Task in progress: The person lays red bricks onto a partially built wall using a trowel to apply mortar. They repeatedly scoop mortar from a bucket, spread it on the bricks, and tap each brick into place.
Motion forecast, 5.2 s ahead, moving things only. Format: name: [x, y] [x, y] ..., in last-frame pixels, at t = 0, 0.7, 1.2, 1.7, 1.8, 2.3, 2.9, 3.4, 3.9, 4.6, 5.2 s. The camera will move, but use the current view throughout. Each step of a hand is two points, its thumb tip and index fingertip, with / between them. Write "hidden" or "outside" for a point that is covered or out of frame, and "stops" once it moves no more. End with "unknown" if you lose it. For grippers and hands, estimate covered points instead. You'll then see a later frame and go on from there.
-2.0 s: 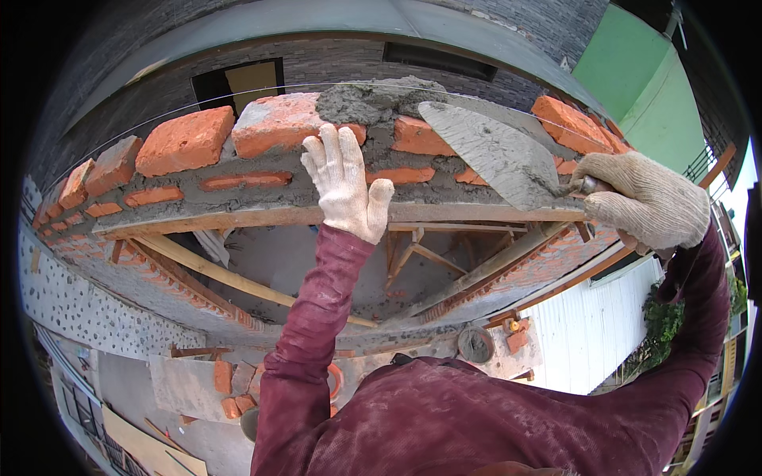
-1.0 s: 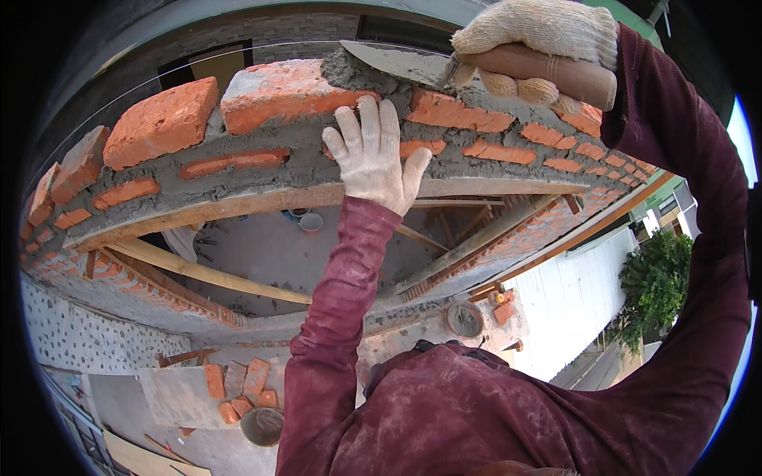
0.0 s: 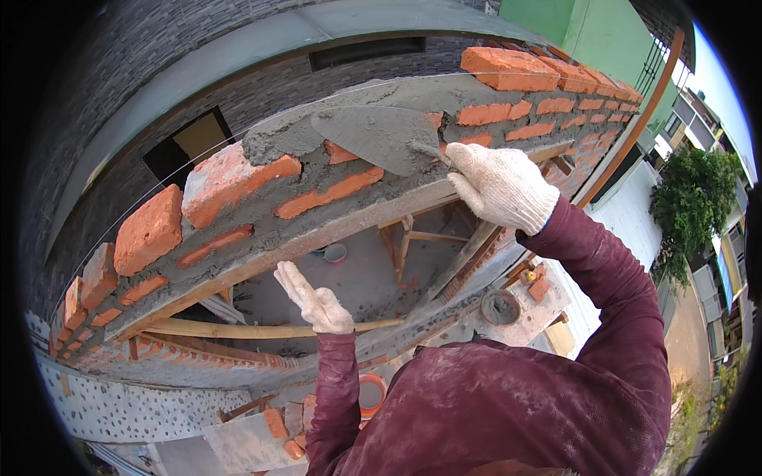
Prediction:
steel trowel with wooden handle: [383, 138] [327, 65] [414, 195] [457, 269] [458, 291] [493, 319] [492, 313] [485, 299] [440, 261] [457, 269] [521, 241]
red brick with white smear: hidden hidden hidden [460, 364] [460, 364] [465, 360] [454, 350] [425, 345] [465, 272] [476, 281] [404, 84]
left hand: [319, 288]/[287, 265] [375, 339]/[373, 338] [362, 401]/[363, 407] [396, 390]/[386, 384] [408, 382]/[396, 380] [488, 360]/[464, 367] [455, 359]/[453, 347] [387, 376]/[366, 334] [397, 309]/[411, 272] [437, 294]/[449, 291] [419, 144]/[346, 22]
right hand: [455, 178]/[461, 164] [408, 51]/[390, 40] [525, 33]/[523, 24] [504, 283]/[499, 270] [495, 302]/[494, 293] [514, 334]/[515, 332] [513, 323]/[516, 323] [508, 311]/[512, 307] [449, 297]/[439, 307] [481, 315]/[480, 299] [513, 285]/[516, 288]

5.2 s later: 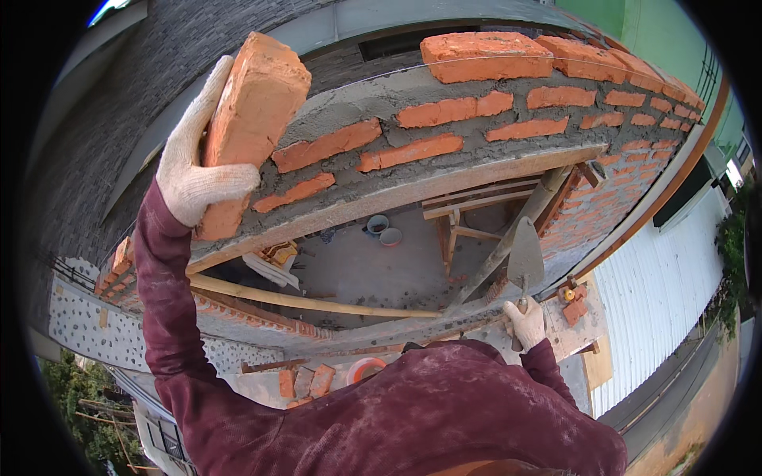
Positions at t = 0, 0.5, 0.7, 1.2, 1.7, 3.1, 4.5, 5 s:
steel trowel with wooden handle: [525, 258] [536, 298] [538, 309] [525, 297] [523, 129] [328, 62] [473, 102] [442, 167]
red brick with white smear: [248, 129] [330, 78] [336, 82] [340, 89] [350, 83] [340, 92] [349, 85] [344, 87]
left hand: [252, 180]/[236, 72] [330, 98]/[356, 37] [335, 101]/[366, 41] [342, 111]/[373, 48] [343, 105]/[349, 49] [296, 119]/[300, 78] [313, 106]/[312, 77] [310, 106]/[312, 76]
right hand: [506, 306]/[510, 310] [517, 335]/[522, 340] [520, 345]/[525, 350] [514, 337]/[521, 342] [548, 240]/[537, 216] [367, 49]/[390, 42] [529, 161]/[525, 145] [480, 218]/[478, 207]

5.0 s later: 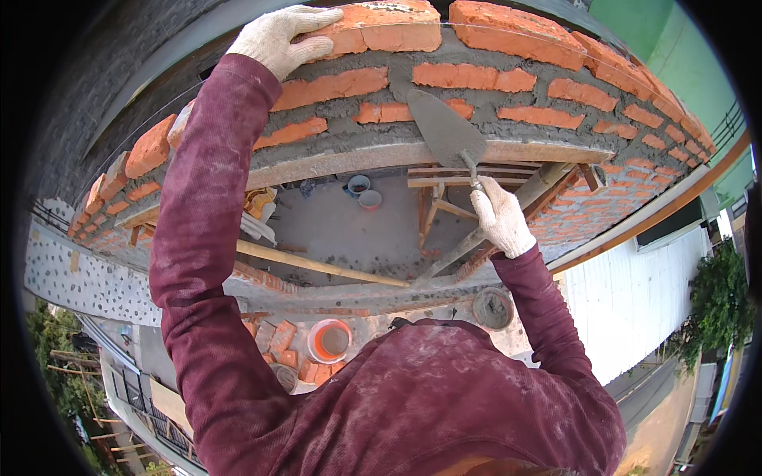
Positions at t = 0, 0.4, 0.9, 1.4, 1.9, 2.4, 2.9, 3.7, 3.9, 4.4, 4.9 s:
steel trowel with wooden handle: [450, 133] [449, 121] [558, 114] [648, 147] [668, 147] [588, 107] [588, 289] [614, 208] [565, 295] [515, 343] [484, 291]
left hand: [325, 42]/[335, 12] [319, 51]/[327, 11] [384, 161]/[391, 99] [381, 271]/[377, 259] [351, 302]/[348, 297] [367, 300]/[366, 293] [401, 342]/[398, 336] [378, 290]/[375, 294] [332, 252]/[335, 255] [266, 190]/[253, 204] [312, 71]/[303, 11]
right hand: [480, 194]/[480, 182] [490, 185]/[496, 175] [574, 175]/[571, 173] [637, 177]/[622, 171] [657, 171]/[644, 164] [581, 164]/[565, 166] [581, 310]/[572, 313] [610, 239]/[597, 240] [548, 311]/[548, 315] [496, 356]/[498, 357] [489, 333]/[492, 326]

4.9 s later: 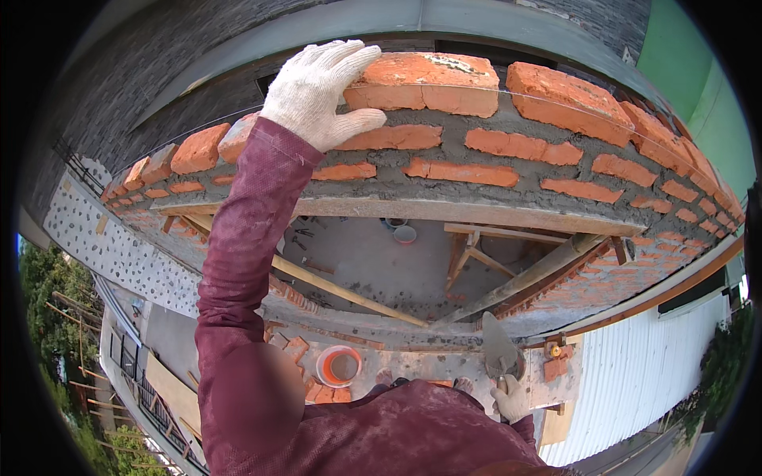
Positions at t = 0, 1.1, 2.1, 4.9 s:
steel trowel with wooden handle: [499, 349] [422, 30] [534, 357] [439, 342]
red brick with white smear: [421, 83] [438, 84] hidden hidden
grey bucket of mortar: [506, 364] [506, 364] [506, 364] [403, 359]
left hand: [373, 116]/[372, 52] [385, 97]/[392, 54] [316, 388]/[308, 385] unknown
right hand: [496, 390]/[500, 383] [475, 39]/[491, 41] [508, 358]/[508, 357] [423, 361]/[425, 367]

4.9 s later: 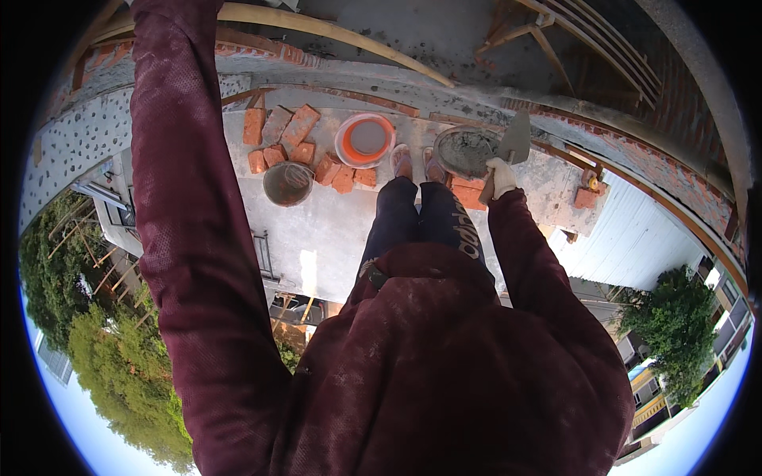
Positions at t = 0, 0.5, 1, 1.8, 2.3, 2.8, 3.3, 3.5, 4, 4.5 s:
steel trowel with wooden handle: [514, 142] [457, 113] [444, 120] [472, 174] [472, 195] [476, 207] [431, 175] [448, 157] [424, 149] [429, 146]
grey bucket of mortar: [468, 152] [444, 142] stops
right hand: [489, 159]/[491, 167] [440, 144]/[443, 146] [434, 144]/[439, 146] [458, 201]/[459, 206] [454, 217]/[455, 222] [446, 218]/[446, 224] [417, 192]/[419, 194] [434, 166]/[437, 168] [407, 153]/[405, 153] [411, 152]/[412, 153]

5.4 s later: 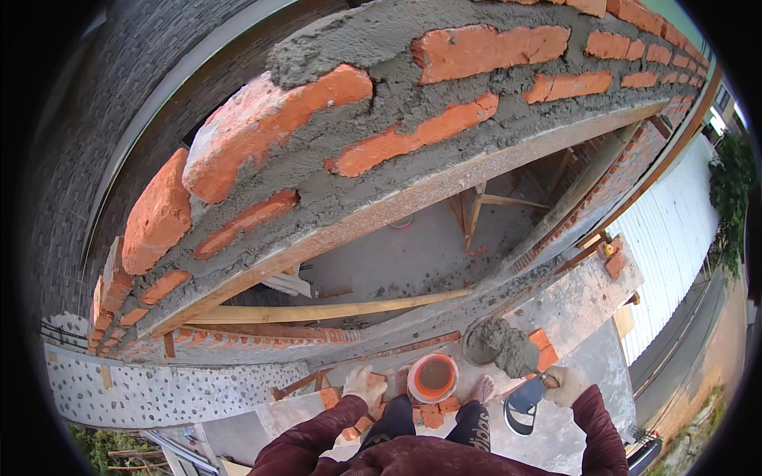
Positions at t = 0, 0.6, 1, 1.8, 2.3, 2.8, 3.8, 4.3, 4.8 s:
steel trowel with wooden handle: [514, 355] [196, 8] [179, 34] [167, 154] [166, 155] [194, 153] [211, 74] outside hidden
left hand: [385, 386]/[369, 367] [332, 363]/[332, 356] [325, 369]/[328, 367] [121, 145]/[164, 124] [137, 138]/[175, 122] [120, 143]/[169, 119] [163, 148]/[162, 124] [143, 149]/[155, 129] [161, 158]/[156, 128]
right hand: [549, 393]/[551, 387] outside outside [150, 132]/[219, 112] [121, 152]/[215, 78] [177, 131]/[251, 71] [256, 13]/[225, 22] unknown

